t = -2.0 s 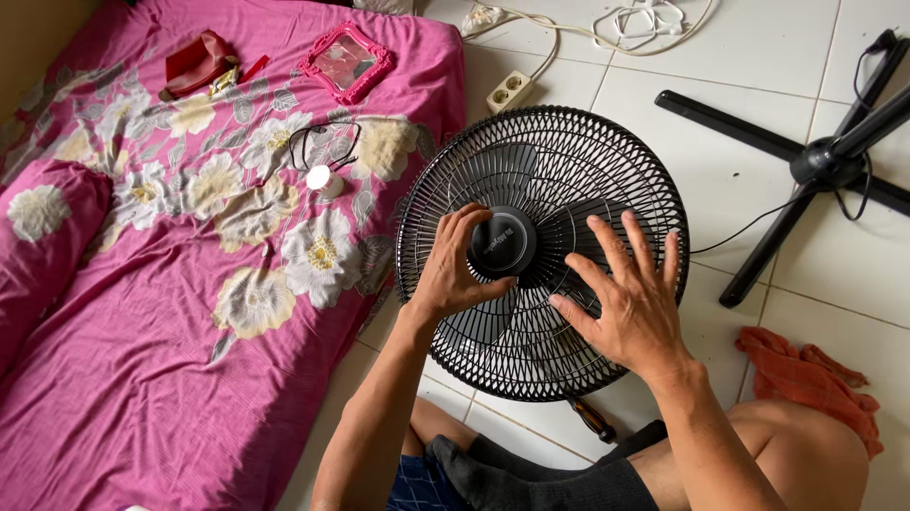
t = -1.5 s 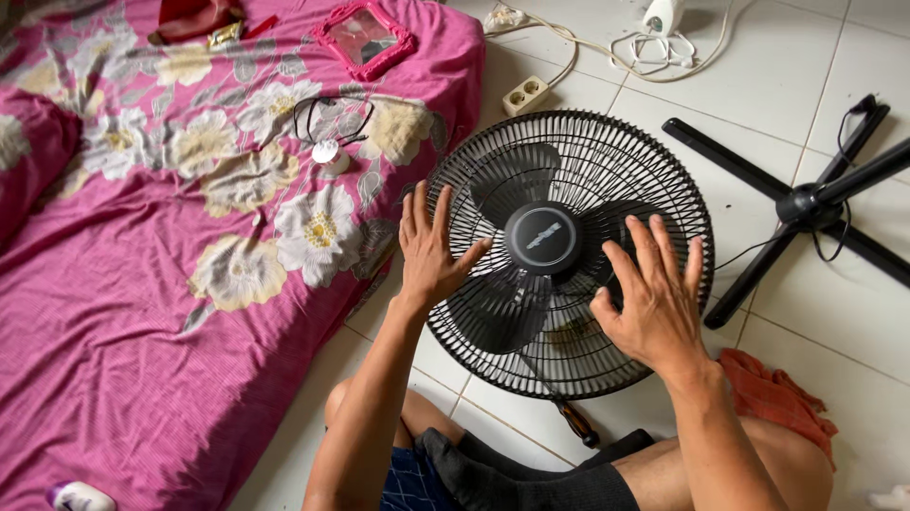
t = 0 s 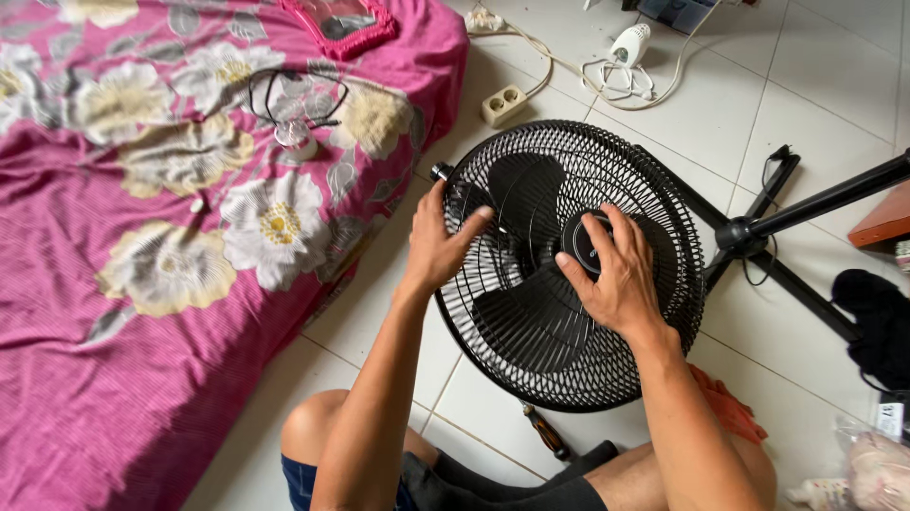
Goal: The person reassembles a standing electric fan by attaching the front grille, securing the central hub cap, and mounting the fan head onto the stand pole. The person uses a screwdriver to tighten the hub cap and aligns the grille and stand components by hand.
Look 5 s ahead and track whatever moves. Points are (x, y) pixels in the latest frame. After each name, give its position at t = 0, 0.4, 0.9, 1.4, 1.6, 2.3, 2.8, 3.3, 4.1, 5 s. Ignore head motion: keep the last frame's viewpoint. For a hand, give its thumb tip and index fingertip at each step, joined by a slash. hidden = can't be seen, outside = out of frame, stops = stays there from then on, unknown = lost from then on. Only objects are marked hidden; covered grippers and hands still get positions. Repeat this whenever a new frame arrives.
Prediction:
black fan head with grille: (566, 265) (608, 285) (592, 281) (587, 291) (570, 270) (587, 163) (662, 138) (729, 102) outside outside
left hand: (483, 213)/(442, 182) (487, 248)/(501, 202) (487, 284)/(488, 274) (532, 322)/(541, 313) (533, 321)/(540, 312) (542, 267)/(538, 248) (583, 262)/(574, 232) (686, 214)/(665, 171) (854, 277)/(819, 231) outside
right hand: (562, 259)/(587, 219) (639, 290)/(648, 246) (641, 289)/(667, 226) (633, 311)/(625, 288) (664, 327)/(662, 306) (604, 409)/(628, 364) (696, 466)/(720, 406) (719, 497)/(752, 419) (735, 440)/(740, 407) outside

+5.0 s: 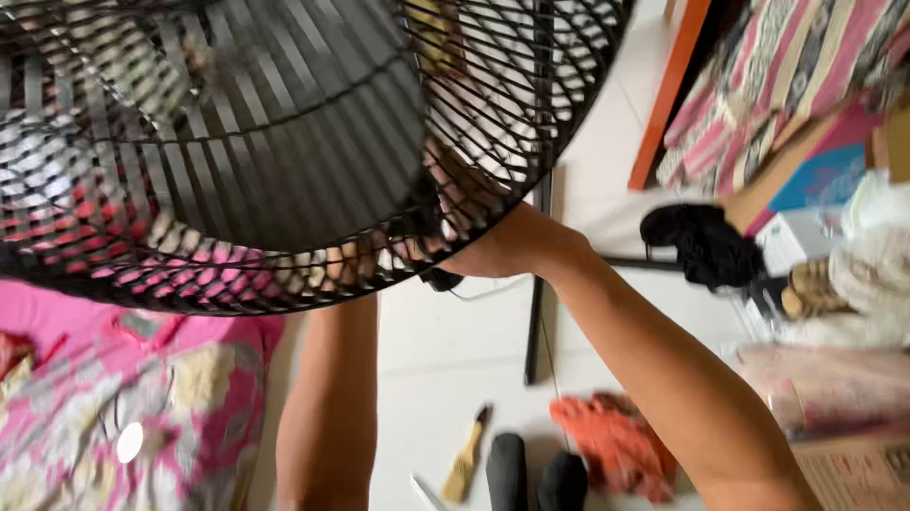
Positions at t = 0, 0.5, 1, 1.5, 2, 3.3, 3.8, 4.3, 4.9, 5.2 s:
black fan head with grille: (313, 128) outside outside outside outside outside outside outside outside outside
black fan stand with cross base: (542, 199) (542, 199) (542, 199) (542, 199) (542, 199) (511, 186) (485, 183) (471, 186) stops
left hand: (324, 180)/(338, 166) outside outside outside outside (535, 56)/(521, 67) (490, 57)/(475, 68) (474, 61)/(457, 70) (472, 53)/(459, 59) (476, 57)/(461, 61)
right hand: (409, 252)/(389, 218) (446, 53)/(450, 48) outside outside outside outside outside outside outside outside

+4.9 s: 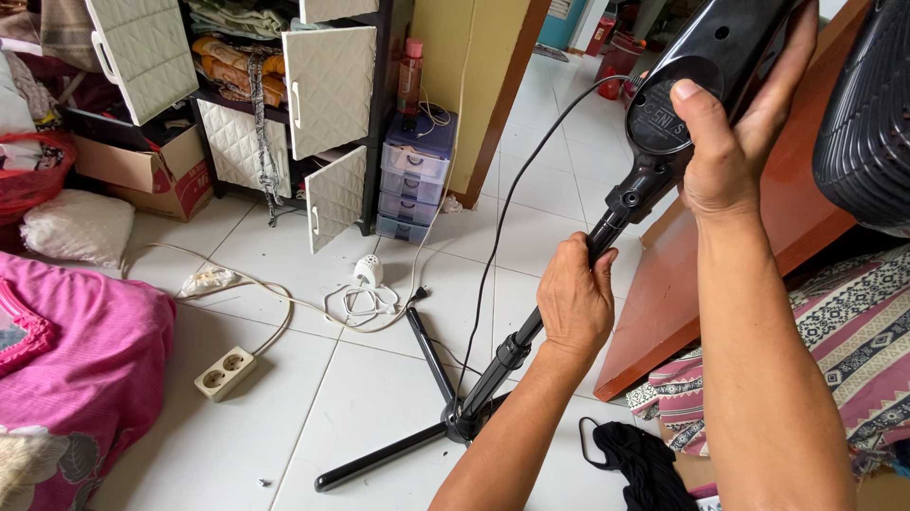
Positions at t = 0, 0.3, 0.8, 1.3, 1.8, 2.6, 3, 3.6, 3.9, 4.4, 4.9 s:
black fan head with grille: (739, 57) (720, 58) (776, 90) (664, 97) (658, 134) (780, 123) (749, 136) (678, 88) (665, 87) (749, 140) (705, 110)
black fan stand with cross base: (512, 351) (509, 351) (544, 307) (519, 336) (518, 343) (541, 301) (538, 304) (538, 301) (538, 300) (490, 364) (506, 336)
left hand: (612, 250)/(589, 242) (613, 256)/(589, 244) (572, 314)/(548, 291) (587, 204)/(620, 210) (561, 270)/(579, 270) (552, 310)/(551, 299) (553, 311)/(551, 300) (550, 308)/(549, 297) (551, 308)/(551, 297) (556, 301)/(538, 280) (576, 260)/(553, 265)
right hand: (684, 104)/(787, 10) (680, 109)/(797, 25) (692, 51)/(693, 63) (695, 59)/(714, 61) (715, 73)/(724, 115) (661, 84)/(694, 56) (631, 100)/(656, 66) (642, 109)/(701, 37) (645, 114)/(704, 25) (632, 106)/(617, 83) (623, 102)/(638, 79)

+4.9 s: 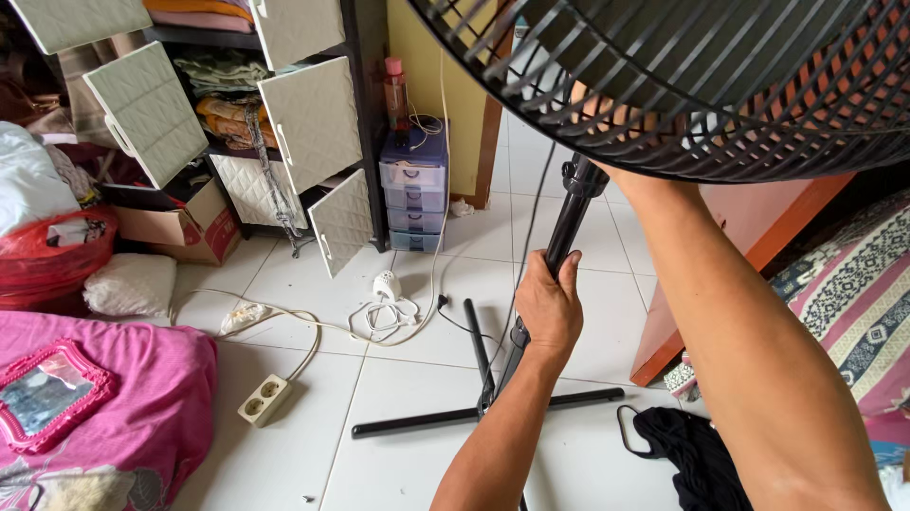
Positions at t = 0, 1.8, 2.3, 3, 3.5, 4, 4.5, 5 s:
black fan head with grille: (682, 78) (762, 58) (732, 113) (776, 115) (842, 74) (802, 23) (750, 72) (755, 22)
black fan stand with cross base: (519, 334) (495, 343) (504, 346) (505, 345) (487, 349) (465, 367) (441, 333) (472, 330)
left hand: (576, 250)/(555, 258) (500, 260)/(507, 293) (484, 193)/(519, 210) (482, 176)/(522, 205) (482, 225)/(504, 252) (468, 220)/(479, 233) (478, 215)/(472, 225) (519, 224)/(501, 239)
right hand: (595, 86)/(606, 60) (601, 8)/(603, 29) (581, 35)/(587, 82) (624, 24)/(589, 39) (615, 33)/outside (571, 57)/outside outside (565, 27)/(557, 1)

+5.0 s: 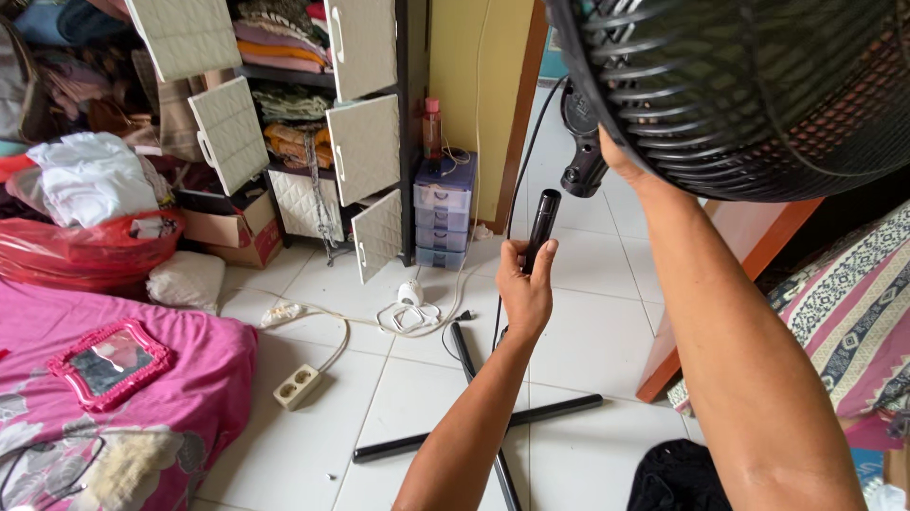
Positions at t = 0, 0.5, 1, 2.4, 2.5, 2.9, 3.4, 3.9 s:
black fan head with grille: (739, 85) (731, 86) (671, 131) (605, 156) (610, 158) (675, 159) (607, 150) (610, 148)
black fan stand with cross base: (508, 334) (507, 355) (511, 347) (521, 370) (536, 350) (554, 339) (560, 322) (559, 319)
left hand: (551, 242)/(535, 256) (581, 260)/(553, 269) (583, 261)/(559, 267) (564, 263)/(576, 274) (544, 266)/(579, 292) (544, 302)/(568, 332) (575, 317)/(567, 333) (578, 312)/(570, 327)
right hand: (593, 87)/(587, 69) (583, 117)/(643, 15) (581, 121)/(589, 84) (622, 128)/(634, 117) (635, 129)/(647, 123) (594, 133)/(604, 146) (618, 134)/(634, 105) (627, 131)/(639, 116)

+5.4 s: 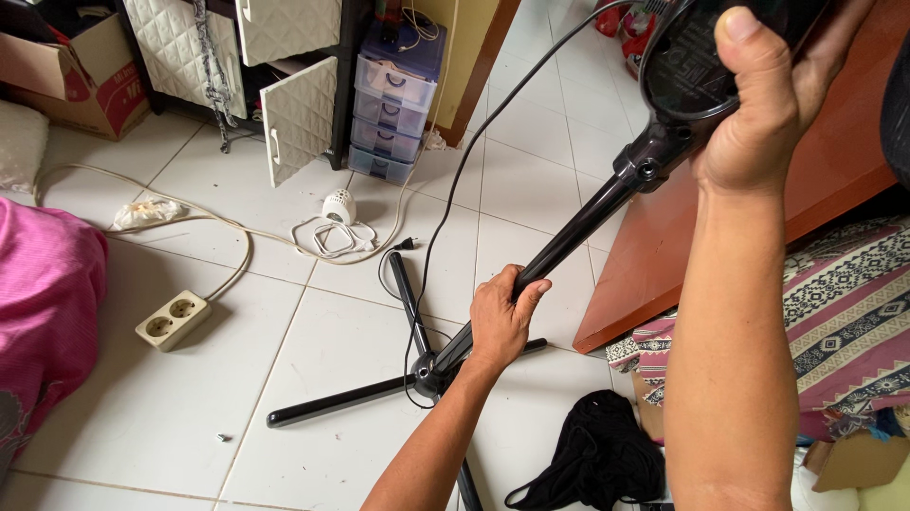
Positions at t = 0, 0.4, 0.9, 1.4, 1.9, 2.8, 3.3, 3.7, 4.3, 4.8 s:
black fan head with grille: (697, 57) (723, 16) (734, 20) (746, 10) (744, 4) (749, 30) outside outside outside outside
black fan stand with cross base: (523, 281) (524, 279) (524, 284) (525, 284) (524, 283) (521, 290) (503, 291) (516, 313) (503, 329) (481, 306)
left hand: (550, 280)/(528, 292) (551, 281)/(528, 289) (555, 284)/(530, 295) (554, 284)/(530, 292) (555, 285)/(530, 295) (550, 283)/(525, 293) (526, 290)/(501, 291) (564, 265)/(535, 267) (627, 202)/(591, 211) (621, 188)/(578, 214)
right hand: (734, 48)/outside (720, 47)/outside (736, 51)/outside (738, 49)/outside (739, 38)/outside (713, 74)/outside (753, 27)/outside (727, 42)/outside (715, 31)/(739, 12) outside

